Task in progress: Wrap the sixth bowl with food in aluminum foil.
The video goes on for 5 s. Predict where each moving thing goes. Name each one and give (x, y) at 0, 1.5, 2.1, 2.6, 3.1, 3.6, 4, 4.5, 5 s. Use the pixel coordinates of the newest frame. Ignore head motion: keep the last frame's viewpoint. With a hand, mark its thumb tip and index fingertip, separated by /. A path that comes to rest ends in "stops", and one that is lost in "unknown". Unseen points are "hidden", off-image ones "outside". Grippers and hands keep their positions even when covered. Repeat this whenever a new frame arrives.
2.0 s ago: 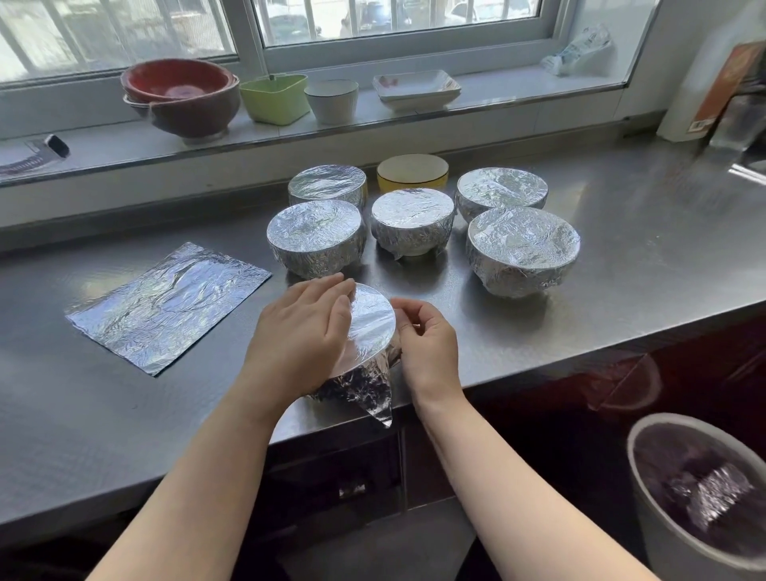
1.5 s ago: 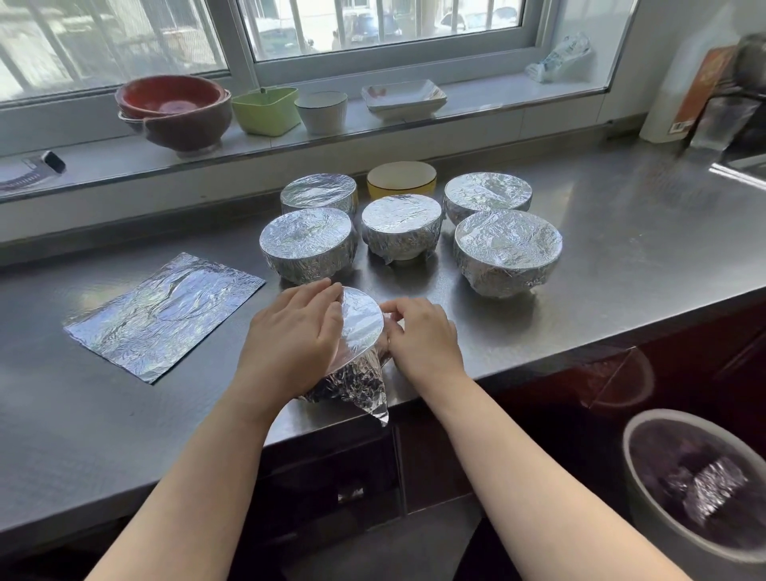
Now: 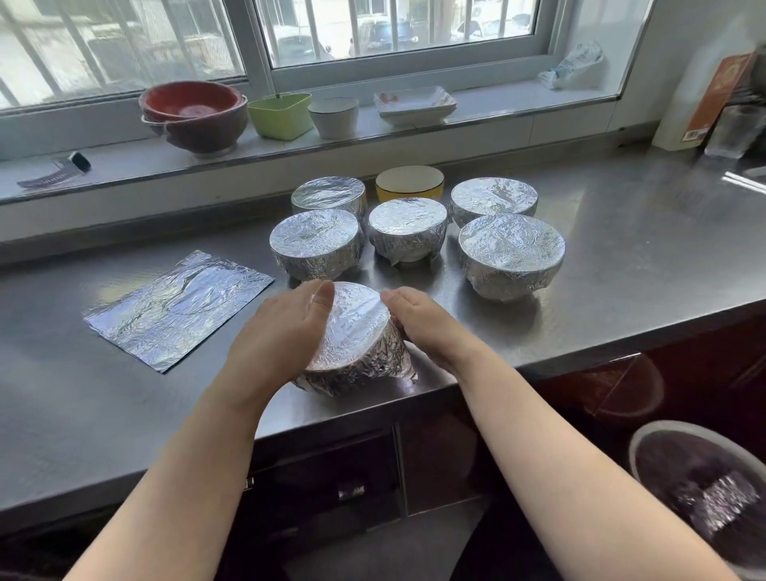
foil-covered bowl: (347, 337) (350, 335) (351, 336) (351, 336) (353, 336) (353, 335) (351, 337) (364, 334) (366, 333)
left hand: (332, 281)/(330, 294) (341, 293)/(344, 284) (339, 296)/(344, 284) (338, 297)/(345, 286) (339, 296)/(346, 285) (341, 297)/(345, 285) stops
right hand: (373, 288)/(375, 312) (369, 308)/(374, 304) (415, 274)/(404, 268) (380, 308)/(378, 290) (396, 315)/(391, 307) (383, 321)/(376, 305) (377, 341)/(383, 291) (386, 317)/(388, 288) (398, 315)/(387, 291)

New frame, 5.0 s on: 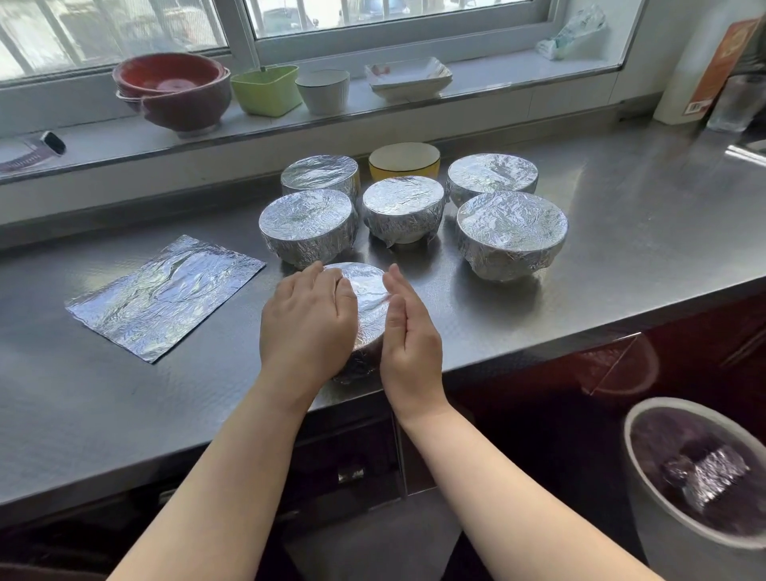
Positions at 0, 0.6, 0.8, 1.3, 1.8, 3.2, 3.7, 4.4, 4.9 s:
foil-covered bowl: (363, 319) (366, 318) (368, 317) (353, 318) (354, 317) (357, 315) (358, 308) (359, 301) (371, 290)
left hand: (341, 279)/(338, 269) (343, 283)/(338, 269) (344, 278)/(338, 273) (343, 285)/(311, 266) (379, 346)/(349, 267) (383, 361)/(347, 262) (379, 285)/(325, 258) (379, 361)/(315, 256) (387, 342)/(312, 249)
right hand: (396, 299)/(384, 274) (402, 308)/(388, 281) (404, 314)/(391, 275) (397, 283)/(381, 259) (396, 291)/(384, 268) (395, 314)/(386, 298) (431, 293)/(428, 262) (378, 297)/(382, 275) (412, 262)/(436, 260)

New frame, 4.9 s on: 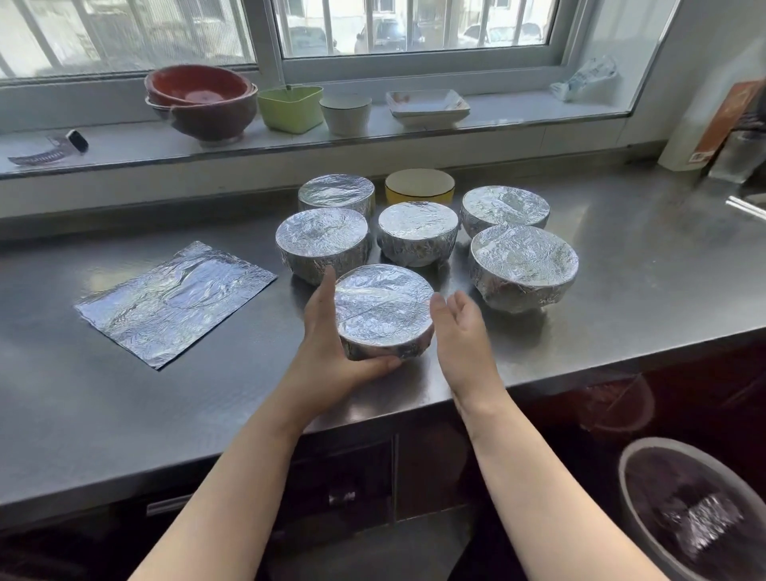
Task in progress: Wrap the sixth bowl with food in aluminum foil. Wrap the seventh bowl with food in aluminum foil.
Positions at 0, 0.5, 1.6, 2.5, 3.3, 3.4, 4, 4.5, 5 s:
foil-covered bowl: (383, 313) (415, 291) stops
yellow bowl with food: (419, 187) (419, 187) (417, 188) (384, 138) (259, 323) (260, 335) (252, 342) stops
aluminum foil sheet: (176, 301) (176, 301) (176, 301) (176, 301) (176, 301) (176, 301) (176, 301) (166, 290) (217, 197)
left hand: (397, 366)/(330, 269) (428, 337)/(371, 238) (369, 168)/(361, 158) (333, 154)/(336, 133) (190, 306)/(209, 281) (195, 321)/(212, 295) (201, 332)/(194, 301) (199, 319)/(191, 324) (163, 255)/(164, 257)
right hand: (428, 289)/(448, 287) (437, 275)/(470, 247) (456, 175)/(459, 167) (426, 124)/(416, 132) (294, 289)/(294, 314) (299, 301)/(299, 321) (308, 313)/(301, 316) (309, 304)/(306, 316) (315, 286)/(306, 277)

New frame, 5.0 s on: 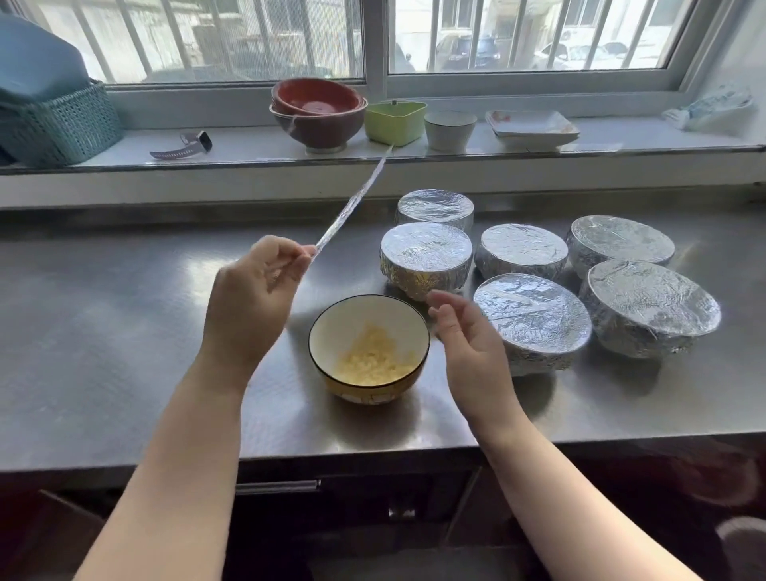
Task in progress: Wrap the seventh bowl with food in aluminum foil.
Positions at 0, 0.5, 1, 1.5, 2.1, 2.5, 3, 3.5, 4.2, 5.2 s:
aluminum foil sheet: (352, 206) (342, 332) (373, 355) (373, 346) (377, 343) (372, 345) stops
left hand: (308, 258)/(306, 259) (349, 405)/(340, 404) (383, 344)/(365, 303) (370, 328)/(373, 286) (393, 355)/(373, 293) (378, 402)/(366, 296) (369, 405)/(352, 294) (363, 412)/(330, 300) (346, 419)/(318, 306) (362, 301)/(363, 318)
right hand: (441, 304)/(431, 293) (391, 322)/(370, 290) (411, 334)/(406, 301) (361, 356)/(380, 290) (366, 385)/(380, 286) (378, 398)/(375, 287) (371, 395)/(386, 282) (366, 397)/(427, 284) (381, 415)/(417, 296) (373, 411)/(415, 291)

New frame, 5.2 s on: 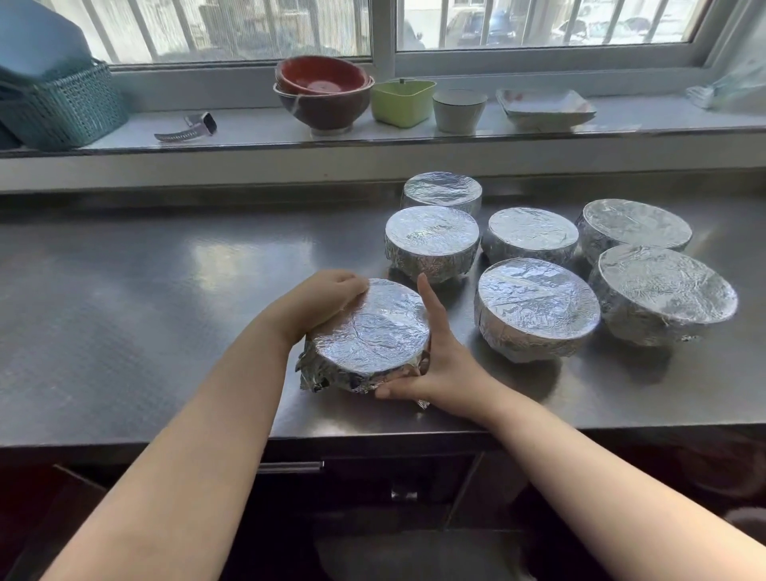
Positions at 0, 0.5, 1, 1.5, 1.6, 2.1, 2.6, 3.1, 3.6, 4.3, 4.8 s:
yellow bowl with food: (369, 335) (378, 335) (373, 336) (377, 333) (378, 333) (376, 336) (381, 336) (379, 336) (378, 338) (383, 339) (389, 339)
aluminum foil sheet: (370, 327) (382, 328) (373, 332) (379, 327) (381, 327) (378, 329) (383, 327) (382, 327) (383, 329) (388, 329) (392, 329)
left hand: (365, 286)/(366, 303) (388, 306)/(372, 273) (372, 300)/(362, 272) (366, 301)/(357, 273) (371, 302)/(359, 274) (369, 307)/(362, 275) (370, 310)/(365, 276) (368, 312)/(365, 277) (372, 320)/(365, 280) (386, 323)/(367, 286) (382, 322)/(364, 280)
right hand: (374, 395)/(418, 275) (381, 390)/(427, 277) (380, 308)/(392, 273) (399, 287)/(395, 263) (405, 281)/(398, 255) (398, 299)/(396, 273) (412, 304)/(383, 298) (412, 304)/(381, 312) (429, 306)/(427, 304) (405, 309)/(423, 282) (421, 308)/(400, 299)

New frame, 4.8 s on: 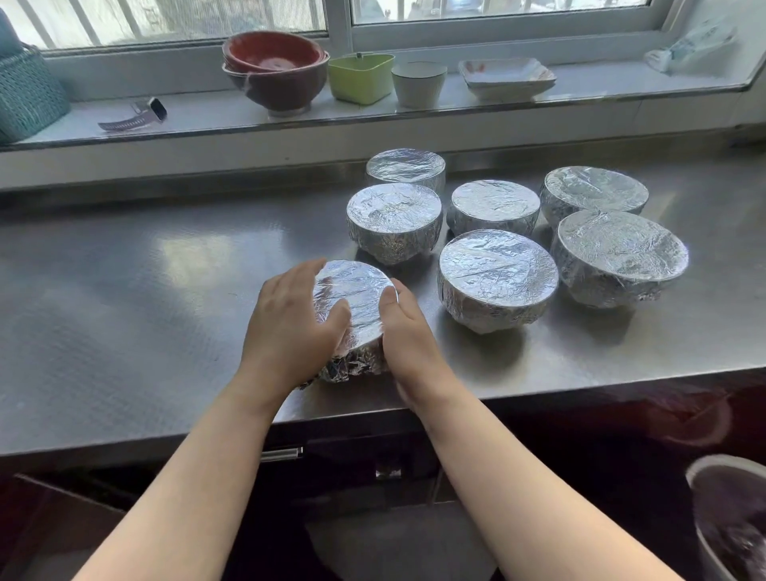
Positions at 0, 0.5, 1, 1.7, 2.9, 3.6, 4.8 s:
yellow bowl with food: (351, 319) (349, 323) (356, 327) (360, 324) (364, 323) (366, 324) (368, 328)
aluminum foil sheet: (353, 309) (351, 312) (359, 320) (364, 315) stops
left hand: (341, 302)/(322, 261) (354, 303)/(310, 259) (366, 308)/(348, 253) (354, 295)/(342, 257) (355, 294)/(346, 259) (359, 290)/(339, 262) (331, 292)/(314, 274)
right hand: (380, 285)/(361, 278) (378, 284)/(355, 283) (381, 287)/(363, 304) (377, 311)/(400, 274) (378, 313)/(370, 288) (440, 325)/(450, 284) (407, 297)/(391, 291)

